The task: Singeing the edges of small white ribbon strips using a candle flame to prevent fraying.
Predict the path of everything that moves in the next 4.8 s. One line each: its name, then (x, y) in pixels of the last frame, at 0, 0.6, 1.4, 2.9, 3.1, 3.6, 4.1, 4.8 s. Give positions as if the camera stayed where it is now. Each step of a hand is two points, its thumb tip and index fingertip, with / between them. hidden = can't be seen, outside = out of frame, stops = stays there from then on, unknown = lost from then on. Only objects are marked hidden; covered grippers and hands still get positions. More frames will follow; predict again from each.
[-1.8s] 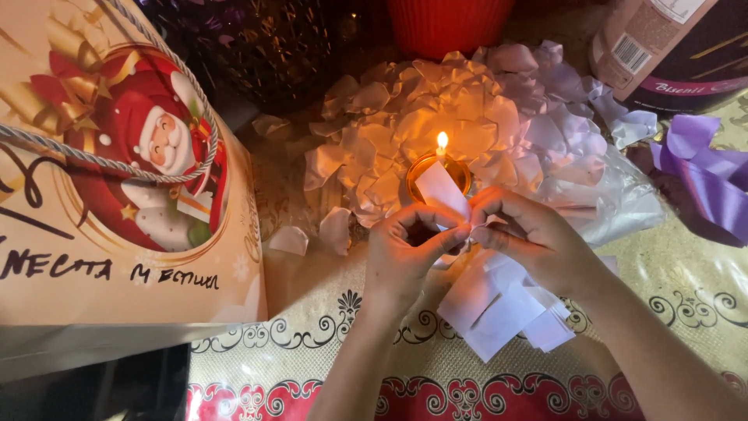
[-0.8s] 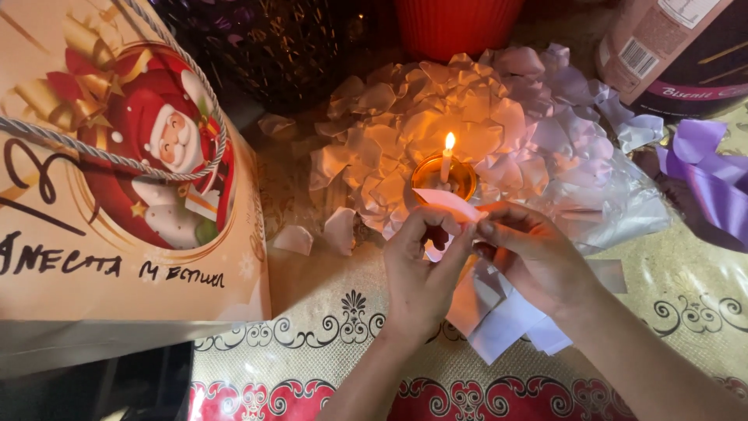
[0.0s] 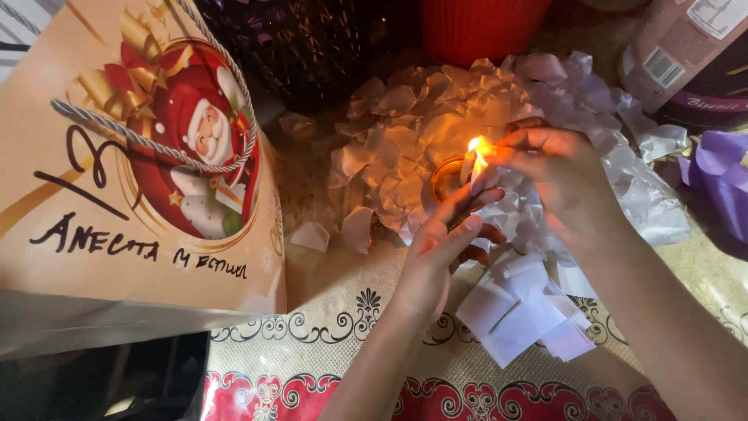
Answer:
white ribbon strip: (480, 173) (479, 175) (450, 204) (493, 200) (480, 194) (505, 192) (502, 180) (504, 190)
left hand: (479, 217)/(486, 180) (467, 213)/(481, 187) (485, 226)/(466, 208) (467, 217)/(473, 208) (451, 216)/(461, 213) (473, 222)/(480, 206) (479, 221)/(486, 206) (489, 234)/(492, 233)
right hand: (494, 152)/(499, 151) (490, 162)/(500, 158) (501, 219)/(497, 214) (522, 204)/(525, 164) (501, 237)/(497, 193) (494, 236)/(489, 220) (496, 222)/(504, 212) (506, 226)/(526, 193)

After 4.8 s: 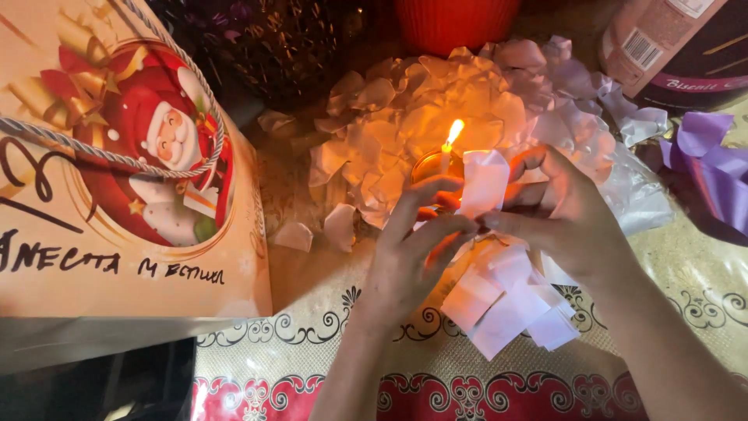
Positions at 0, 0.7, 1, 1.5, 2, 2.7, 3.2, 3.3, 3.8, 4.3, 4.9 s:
white ribbon strip: (483, 184) (478, 198) (440, 200) (453, 213) (472, 157) (462, 143) (463, 142) (468, 151) (452, 200) stops
left hand: (468, 230)/(470, 228) (475, 230)/(469, 229) (453, 221)/(416, 212) (457, 218)/(434, 204) (474, 223)/(470, 216) (468, 221)/(467, 212) (467, 220)/(470, 213) (457, 214)/(475, 216) (445, 210)/(451, 217) (453, 212)/(462, 223) (460, 213)/(454, 212)
right hand: (487, 220)/(506, 186) (488, 233)/(504, 196) (464, 239)/(462, 222) (466, 238)/(468, 233) (474, 162)/(490, 170) (467, 143)/(476, 147) (470, 144)/(478, 144) (468, 161)/(476, 161) (483, 225)/(487, 219) stops

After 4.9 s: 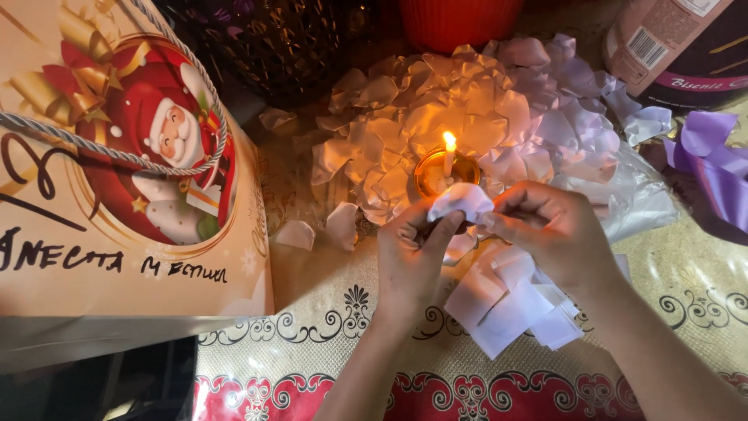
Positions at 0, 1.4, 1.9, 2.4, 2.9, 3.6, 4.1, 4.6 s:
white ribbon strip: (460, 201) (430, 109) stops
white ribbon strip: hidden (486, 236) (464, 202) (455, 196) (463, 188) (456, 189) (465, 194) (455, 185)
left hand: (463, 211)/(457, 210) (464, 247)/(480, 230) (466, 224)/(479, 210) (459, 219)/(457, 238) (447, 218)/(416, 163) (481, 223)/(472, 223) (479, 224)/(471, 226) (478, 226)/(467, 222)
right hand: (486, 221)/(493, 222) (495, 204)/(480, 210) (490, 230)/(478, 231) (471, 241)/(472, 229) (506, 211)/(503, 198) (502, 216)/(499, 205) (492, 238)/(481, 231) (490, 230)/(490, 226)

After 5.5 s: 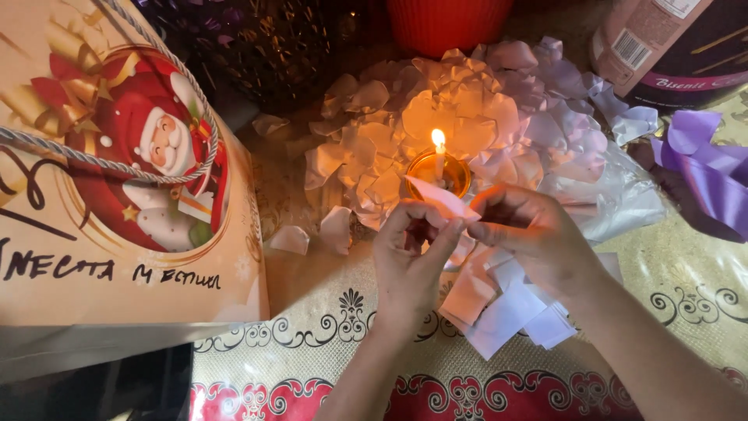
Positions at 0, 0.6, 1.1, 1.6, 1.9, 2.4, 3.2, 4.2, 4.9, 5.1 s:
white ribbon strip: (444, 200) (435, 194) (434, 199) (433, 198) (454, 198) (458, 172) (453, 174) (447, 177) (433, 207) (423, 216)
left hand: (460, 219)/(443, 225) (460, 215)/(443, 213) (473, 219)/(453, 215) (459, 217)/(450, 204) (452, 218)/(458, 197) (465, 223)/(468, 186) (452, 221)/(463, 192) (425, 216)/(441, 200) (474, 241)/(462, 220) (471, 223)/(464, 221)
right hand: (464, 229)/(471, 216) (469, 225)/(466, 220) (473, 218)/(468, 222) (469, 218)/(467, 223) (482, 197)/(480, 200) (452, 153)/(454, 161) (443, 162)/(447, 167) (446, 167)/(448, 173) (470, 212)/(475, 215) (465, 219)/(465, 221)

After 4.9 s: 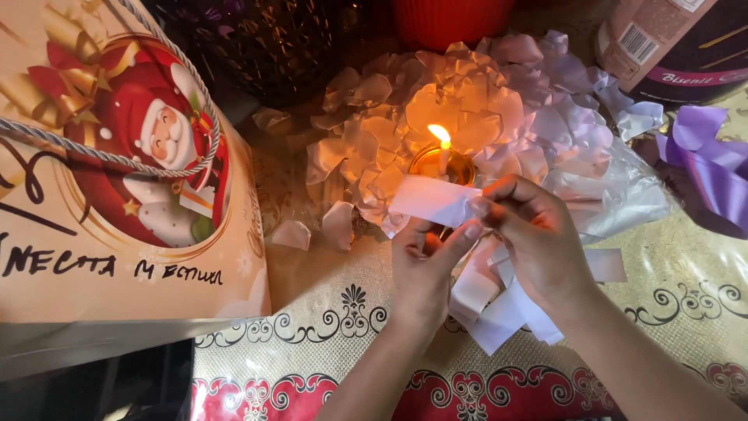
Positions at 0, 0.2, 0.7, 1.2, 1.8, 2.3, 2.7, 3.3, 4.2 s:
white ribbon strip: (436, 201) (426, 210) (441, 212) (462, 195) (472, 188) (480, 184) (485, 185) (486, 184) (440, 194)
left hand: (477, 235)/(464, 215) (474, 217)/(467, 215) (420, 200)/(414, 179) (451, 209)/(448, 196) (458, 218)/(458, 190) (457, 222)/(471, 192) (452, 222)/(472, 193) (465, 220)/(470, 219) (451, 212)/(422, 209)
right hand: (473, 206)/(478, 209) (467, 213)/(468, 216) (475, 214)/(478, 212) (487, 210)/(485, 169) (485, 224)/(479, 212) (473, 216)/(482, 211) (478, 217)/(514, 198) (482, 222)/(514, 198) (456, 225)/(460, 219)

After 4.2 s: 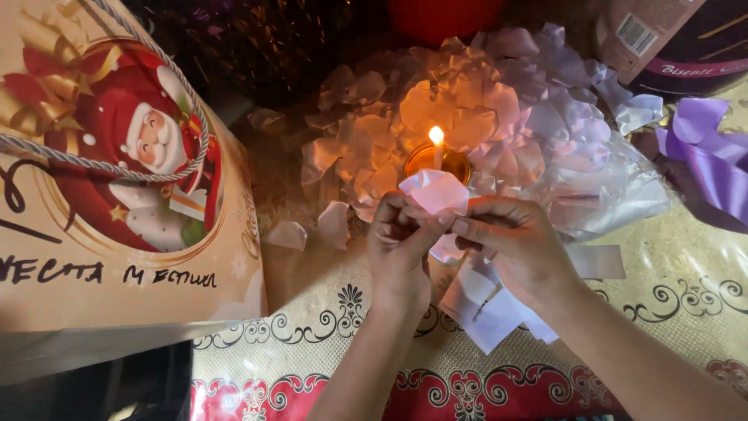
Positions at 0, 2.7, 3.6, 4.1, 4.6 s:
white ribbon strip: (436, 193) (454, 143) (464, 177) (473, 189) (468, 195)
left hand: (447, 211)/(418, 209) outside (458, 199)/(475, 198) (474, 208)/(480, 215) (486, 213)/(479, 210)
right hand: (453, 224)/(456, 218) (456, 151)/(459, 147) (497, 202)/(497, 196) (503, 216)/(503, 203) (497, 221)/(502, 216)

